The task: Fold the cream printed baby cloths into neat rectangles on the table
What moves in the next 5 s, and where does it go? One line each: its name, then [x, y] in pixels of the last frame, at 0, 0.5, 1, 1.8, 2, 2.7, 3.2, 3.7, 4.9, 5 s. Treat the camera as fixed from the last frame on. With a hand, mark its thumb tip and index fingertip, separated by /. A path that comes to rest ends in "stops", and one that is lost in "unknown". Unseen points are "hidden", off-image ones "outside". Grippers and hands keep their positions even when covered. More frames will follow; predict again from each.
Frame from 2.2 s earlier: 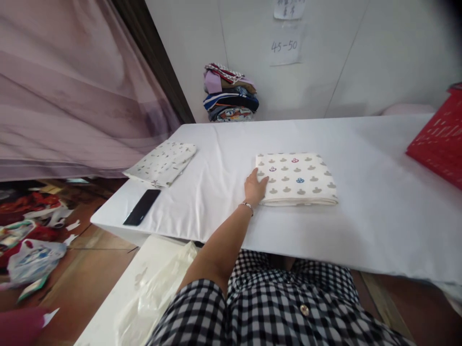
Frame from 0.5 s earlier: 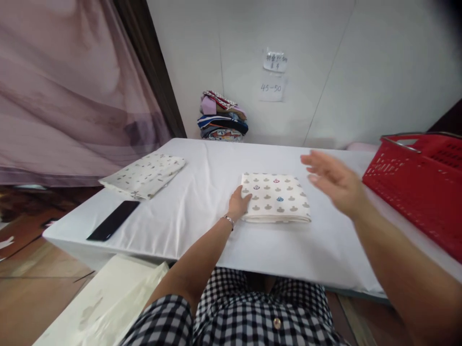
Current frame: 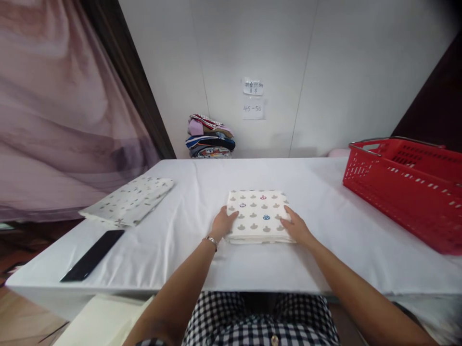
left hand: [237, 211]/[229, 207] [249, 216]/[245, 207] [251, 202]/[244, 194] [249, 203]/[244, 195] [246, 204]/[241, 196] [232, 209]/[229, 201] [232, 209]/[229, 201] [233, 222]/[228, 213] [240, 237]/[241, 226] [239, 237]/[242, 227]
right hand: [283, 218]/[284, 206] [263, 227]/[262, 216] [265, 199]/[268, 191] [264, 215]/[265, 205] [265, 214]/[265, 206] [265, 215]/[265, 207] [265, 214]/[265, 206] [289, 212]/[289, 205] [295, 238]/[292, 226] [296, 238]/[292, 227]

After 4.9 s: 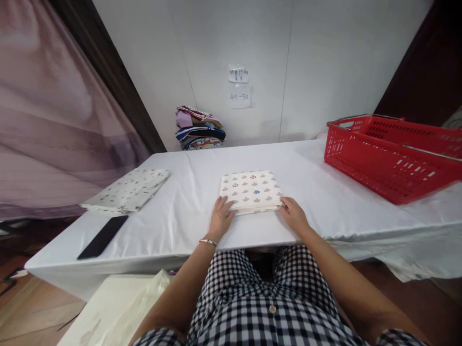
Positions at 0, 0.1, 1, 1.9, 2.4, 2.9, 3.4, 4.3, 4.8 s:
cream mushroom-print cloth: [250, 191] [251, 190] [249, 191] [250, 190] [247, 186] [234, 161] [238, 198] [229, 188] [228, 188]
left hand: [234, 211]/[234, 202] [233, 211]/[234, 202] [230, 211]/[241, 201] [225, 216]/[235, 201] [223, 207]/[218, 192] [212, 185]/[223, 186] [225, 188]/[219, 185] [233, 202]/[233, 201] [226, 206]/[232, 202]
right hand: [281, 206]/[278, 198] [281, 206]/[279, 198] [284, 207]/[269, 200] [259, 206]/[245, 199] [260, 194]/[245, 181] [255, 151]/[254, 135] [254, 201]/[253, 197] [260, 187]/[255, 187] [257, 187]/[253, 188]

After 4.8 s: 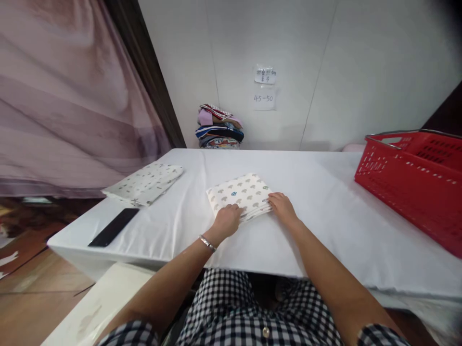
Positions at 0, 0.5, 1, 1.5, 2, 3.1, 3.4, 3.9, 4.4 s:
cream mushroom-print cloth: [240, 197] [240, 198] [240, 198] [240, 198] [240, 198] [238, 202] [238, 202] [240, 203] [243, 206]
left hand: [234, 217]/[241, 213] [235, 222]/[239, 220] [237, 217]/[239, 219] [237, 223]/[239, 225] [240, 223]/[241, 224] [253, 231]/[248, 209] unknown
right hand: [271, 201]/[266, 200] [272, 206]/[266, 205] [272, 205]/[265, 203] [274, 208]/[265, 207] [273, 209]/[265, 206] [231, 185]/[230, 173] [220, 177]/[223, 164] [249, 185]/[255, 178] [255, 187]/[258, 182]

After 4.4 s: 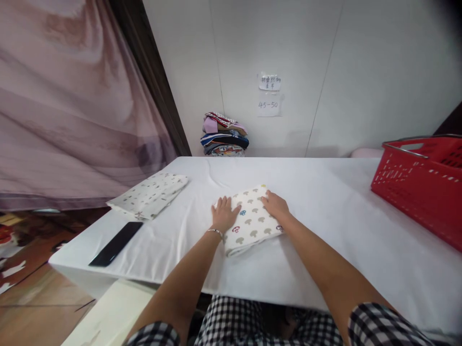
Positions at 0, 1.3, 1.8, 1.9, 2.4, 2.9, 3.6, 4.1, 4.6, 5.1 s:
left hand: [241, 204]/[232, 196] [238, 206]/[230, 198] [229, 212]/[216, 205] [230, 217]/[218, 209] [227, 214]/[220, 205] [234, 238]/[236, 233] [229, 243]/[233, 244] [225, 246]/[221, 253] [226, 230]/[218, 224] [226, 220]/[222, 209]
right hand: [263, 198]/[266, 193] [264, 201]/[265, 191] [280, 210]/[279, 205] unknown

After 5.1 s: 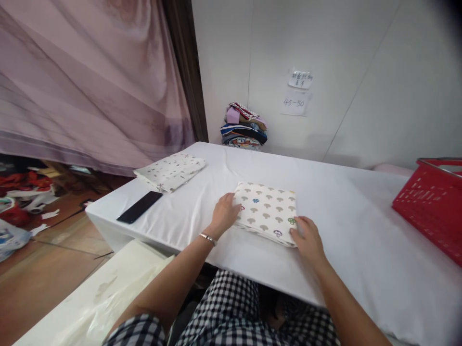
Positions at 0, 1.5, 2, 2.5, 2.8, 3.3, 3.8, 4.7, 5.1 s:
left hand: [239, 204]/[235, 194] [257, 202]/[253, 192] [259, 192]/[252, 184] [253, 194]/[244, 184] [251, 194]/[244, 184] [252, 194]/[244, 185] [250, 195]/[244, 185] [252, 228]/[255, 225] [251, 227]/[254, 226]
right hand: [292, 227]/[291, 217] [270, 199]/[276, 192] [270, 199]/[275, 192] [271, 200]/[276, 192] [252, 193]/[255, 186] [273, 197]/[278, 191] [282, 207]/[287, 198] [277, 236]/[272, 231] [279, 235]/[271, 232]

